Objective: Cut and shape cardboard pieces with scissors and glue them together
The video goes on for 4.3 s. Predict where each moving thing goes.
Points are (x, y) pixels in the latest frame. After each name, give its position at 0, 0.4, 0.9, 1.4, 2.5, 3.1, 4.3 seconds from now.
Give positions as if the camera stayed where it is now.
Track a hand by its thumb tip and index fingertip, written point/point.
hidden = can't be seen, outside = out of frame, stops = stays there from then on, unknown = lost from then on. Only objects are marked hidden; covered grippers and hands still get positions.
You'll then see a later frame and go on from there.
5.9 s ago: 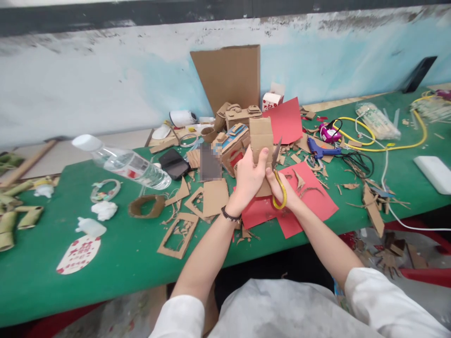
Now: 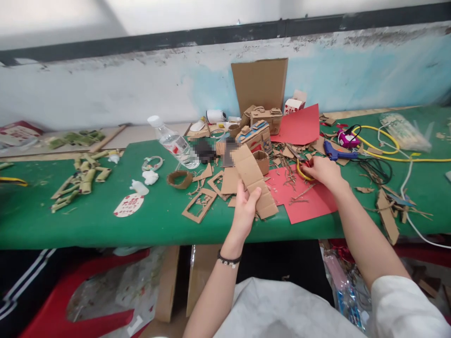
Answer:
creased brown cardboard strip: (254, 181) (243, 165) (261, 123) (260, 127) (275, 135) (270, 132) (282, 140)
scissors with yellow and red handles: (302, 165) (315, 134) (286, 142) (279, 151) (287, 149) (284, 153) (292, 155)
left hand: (260, 186)/(251, 173) (251, 171)/(244, 160) (265, 124)/(257, 118) (264, 132)/(256, 124) (275, 140)/(269, 131) (273, 139)/(267, 129) (283, 147)/(278, 135)
right hand: (302, 167)/(311, 168) (305, 144)/(309, 143) (285, 148)/(280, 151) (273, 158)/(271, 159) (280, 153)/(274, 155) (277, 159)/(278, 167) (285, 151)/(276, 165)

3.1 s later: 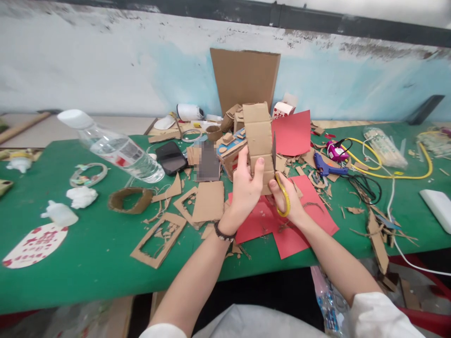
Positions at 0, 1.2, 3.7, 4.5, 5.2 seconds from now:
creased brown cardboard strip: (260, 147) (275, 156) (278, 160) (280, 161) (256, 178)
scissors with yellow and red handles: (277, 176) (287, 179) hidden hidden (272, 193)
left hand: (265, 158)/(256, 142) (276, 167)/(270, 150) (278, 171)/(270, 153) (279, 168)/(272, 156) (257, 154)/(251, 151)
right hand: (267, 180)/(267, 186) (278, 172)/(264, 183) unknown

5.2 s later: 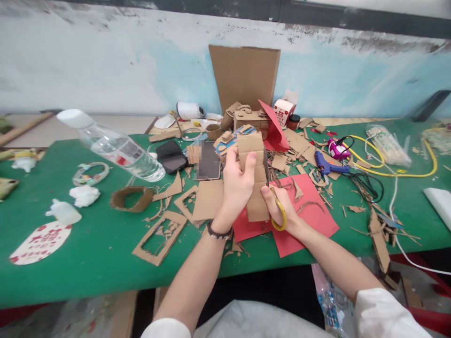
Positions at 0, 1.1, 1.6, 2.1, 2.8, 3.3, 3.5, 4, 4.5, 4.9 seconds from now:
creased brown cardboard strip: (255, 177) (256, 177) (262, 180) (261, 181) (265, 184) (267, 187) (268, 188) (269, 189) (267, 190) (261, 185)
scissors with yellow and red handles: (272, 192) (273, 189) (277, 187) (275, 186) (280, 185) (282, 183) (283, 182) (285, 181) (293, 174) (298, 170)
left hand: (256, 152)/(250, 149) (259, 155)/(254, 153) (264, 158)/(256, 157) (263, 158)/(256, 159) (269, 162)/(261, 162) (274, 166)/(266, 166) (273, 165)/(266, 165) (276, 167)/(268, 167) (274, 160)/(266, 163) (252, 145)/(262, 151)
right hand: (260, 185)/(264, 201) (258, 186)/(247, 189) (263, 181)/(254, 187) (262, 180)/(250, 189) (266, 178)/(253, 185) (271, 174)/(255, 176) (271, 174)/(255, 178) (275, 170)/(259, 180) unknown

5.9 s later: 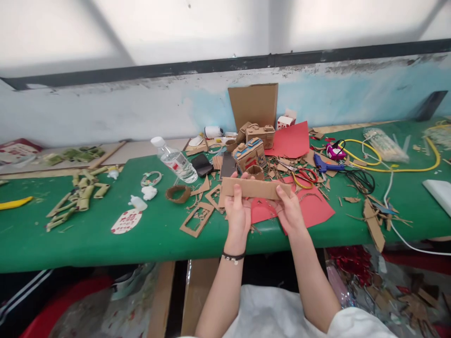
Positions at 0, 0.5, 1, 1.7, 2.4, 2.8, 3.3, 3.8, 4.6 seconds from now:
creased brown cardboard strip: (255, 189) (260, 204) (270, 205) (259, 208) (254, 223) (260, 223) (261, 209) stops
left hand: (238, 182)/(235, 175) (244, 189)/(242, 181) (251, 202)/(250, 198) (242, 195)/(244, 193) (248, 202)/(252, 191) (259, 199)/(267, 193) (249, 196)/(263, 195) (259, 199)/(261, 196) (258, 200)/(256, 194)
right hand: (277, 186)/(275, 182) (270, 210)/(270, 202) (285, 207)/(281, 201) (272, 217)/(271, 209) (253, 223)/(249, 220) (254, 209)/(250, 209) (257, 202)/(255, 208) (257, 201)/(255, 207) (258, 204)/(254, 202)

